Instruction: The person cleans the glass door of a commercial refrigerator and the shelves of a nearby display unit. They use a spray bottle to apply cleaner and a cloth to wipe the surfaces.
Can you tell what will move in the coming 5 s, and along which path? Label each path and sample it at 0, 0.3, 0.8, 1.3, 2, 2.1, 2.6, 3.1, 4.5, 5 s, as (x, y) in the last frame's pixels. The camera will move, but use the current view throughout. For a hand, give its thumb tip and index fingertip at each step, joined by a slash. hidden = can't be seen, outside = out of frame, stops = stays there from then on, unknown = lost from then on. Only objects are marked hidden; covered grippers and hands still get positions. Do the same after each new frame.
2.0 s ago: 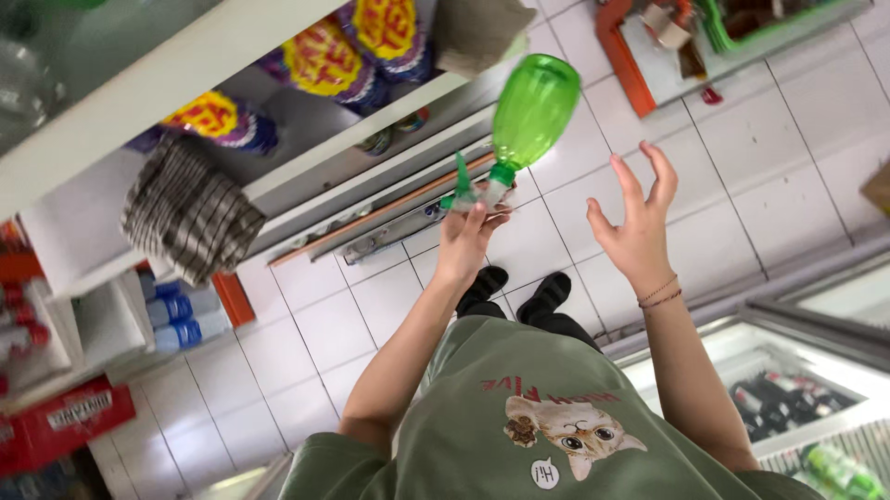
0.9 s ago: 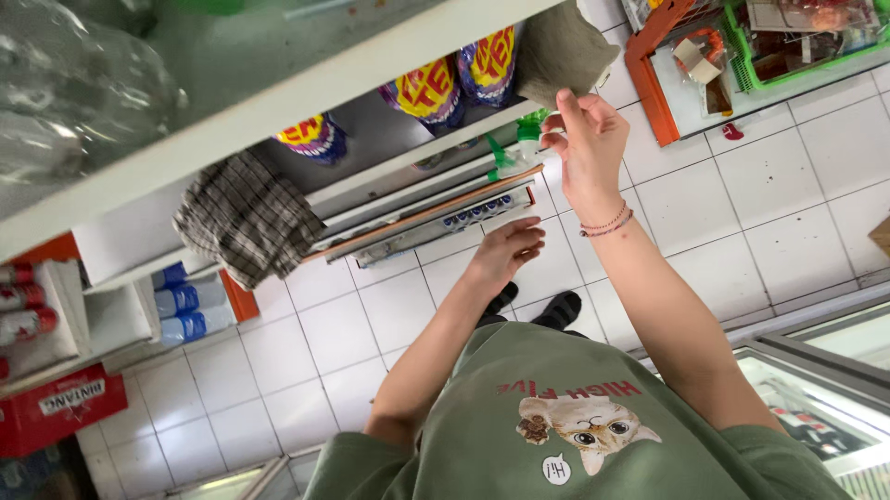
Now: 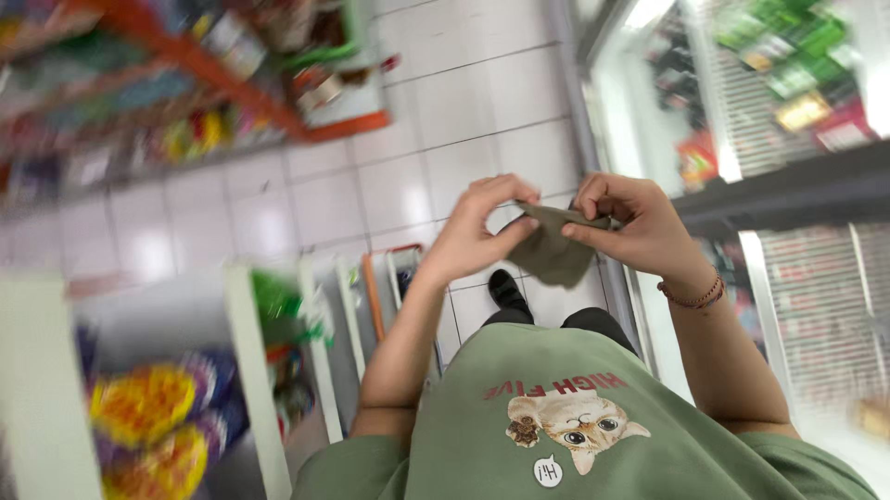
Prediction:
olive green cloth: (556, 244) (774, 282) outside outside outside outside outside hidden hidden hidden
left hand: (534, 223)/(536, 202) (715, 278)/(730, 268) (864, 454)/(889, 464) outside outside outside outside unknown
right hand: (569, 233)/(592, 222) (759, 334)/(785, 311) outside outside outside outside outside unknown

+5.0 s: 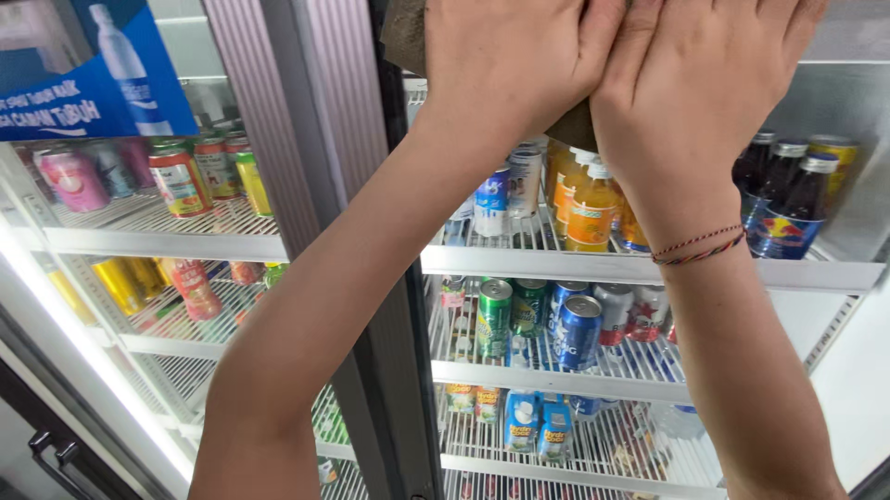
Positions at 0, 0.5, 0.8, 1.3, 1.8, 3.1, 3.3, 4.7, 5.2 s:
olive green cloth: (584, 56) (467, 92) (469, 230) (476, 490) (555, 364) outside outside (597, 486) (533, 488)
right hand: (663, 31)/outside (496, 99)/(536, 24) (471, 258)/(515, 195) outside/(505, 471) (566, 386)/(597, 333) outside outside outside/(606, 476) outside/(551, 486)

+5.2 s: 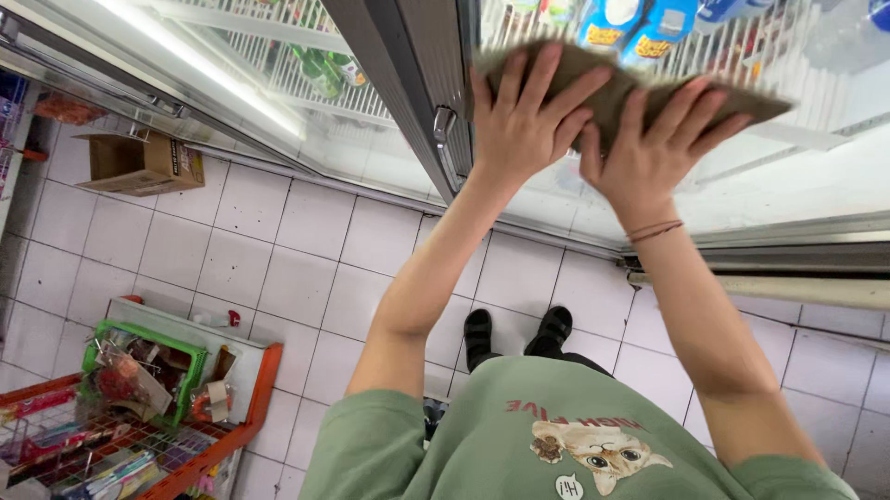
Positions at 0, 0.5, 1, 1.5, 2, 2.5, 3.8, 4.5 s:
olive green cloth: (619, 94) (618, 118) (600, 145) (533, 207) (513, 212) (538, 203) (795, 211) (833, 209)
left hand: (587, 108)/(597, 74) (586, 138)/(592, 95) (585, 158)/(583, 127) (531, 213)/(529, 202) (516, 219)/(507, 209) (571, 218)/(558, 202) (778, 231)/(828, 242) (889, 241)/outside
right hand: (602, 132)/(644, 94) (612, 155)/(647, 110) (593, 167)/(615, 145) (534, 213)/(540, 203) (519, 220)/(523, 211) (604, 251)/(612, 243) (699, 245)/(733, 248) (699, 244)/(733, 245)

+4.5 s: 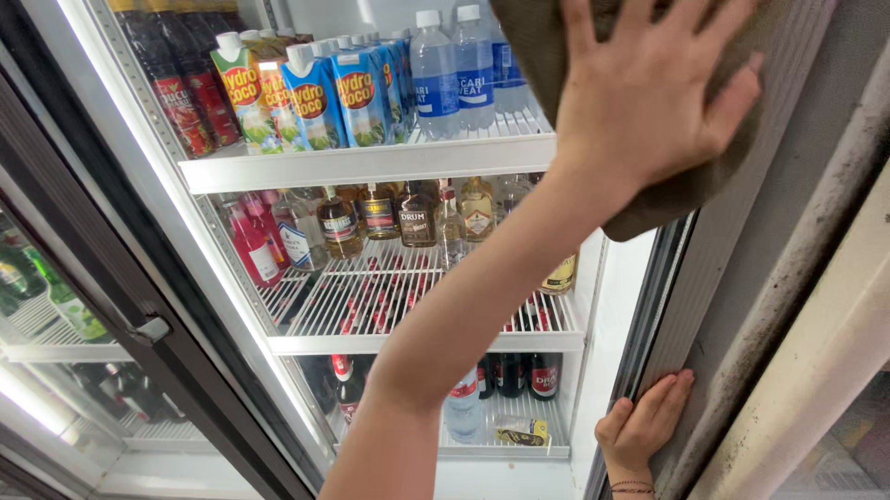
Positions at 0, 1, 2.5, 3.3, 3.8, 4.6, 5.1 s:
olive green cloth: (647, 97) outside (360, 492) (318, 491) (339, 476) (373, 451) outside
left hand: (770, 73)/outside outside (395, 490)/(377, 463) (353, 486)/(336, 461) unknown
right hand: (627, 397)/(673, 373) outside outside outside outside outside outside

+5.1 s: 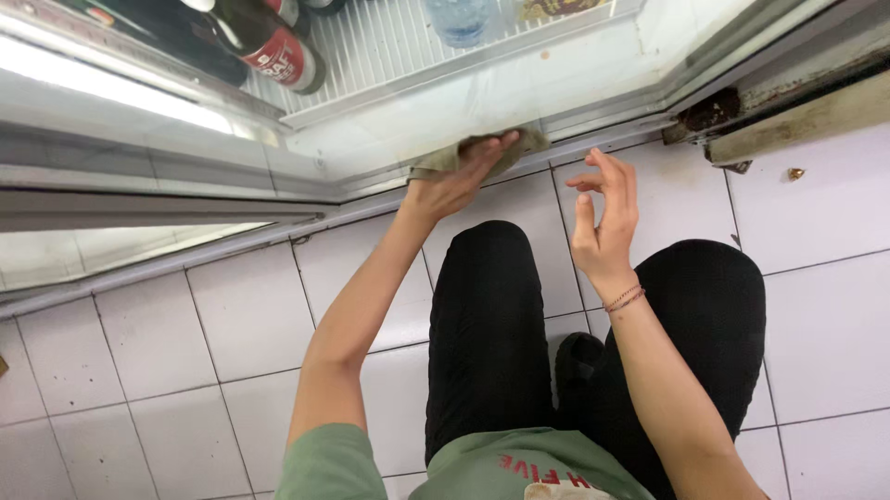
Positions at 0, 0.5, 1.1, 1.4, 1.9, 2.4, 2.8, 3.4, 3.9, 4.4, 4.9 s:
olive green cloth: (476, 153) (589, 121) outside hidden hidden hidden hidden hidden hidden hidden hidden
left hand: (471, 154)/(509, 134) (584, 125)/(637, 100) outside unknown
right hand: (584, 188)/(593, 150) (660, 189)/(683, 149) outside unknown

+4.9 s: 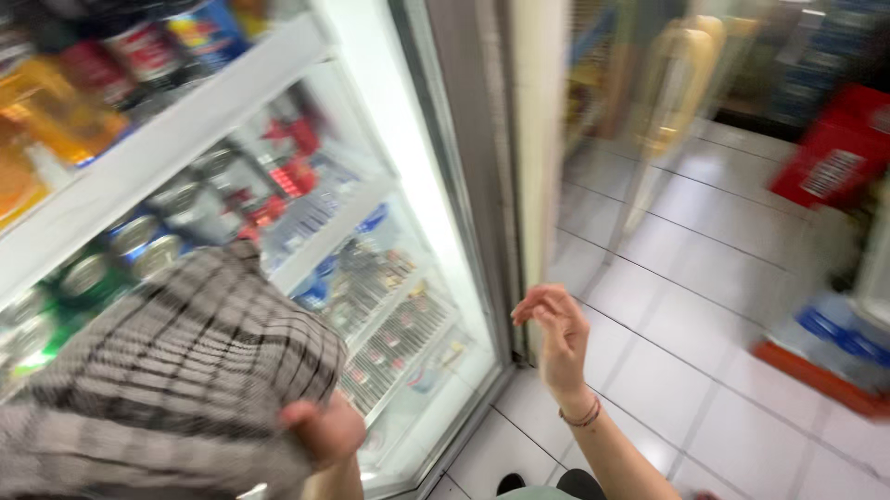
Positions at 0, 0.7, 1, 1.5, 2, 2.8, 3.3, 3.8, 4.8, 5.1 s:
gray checkered cloth: (181, 382) outside (402, 91) outside hidden hidden outside (12, 256) (389, 181) (457, 180)
left hand: (343, 310)/(271, 261) outside (432, 142)/(481, 76) outside outside unknown
right hand: (540, 307)/(528, 295) (504, 63)/(503, 29) outside outside outside outside (46, 267)/outside unknown

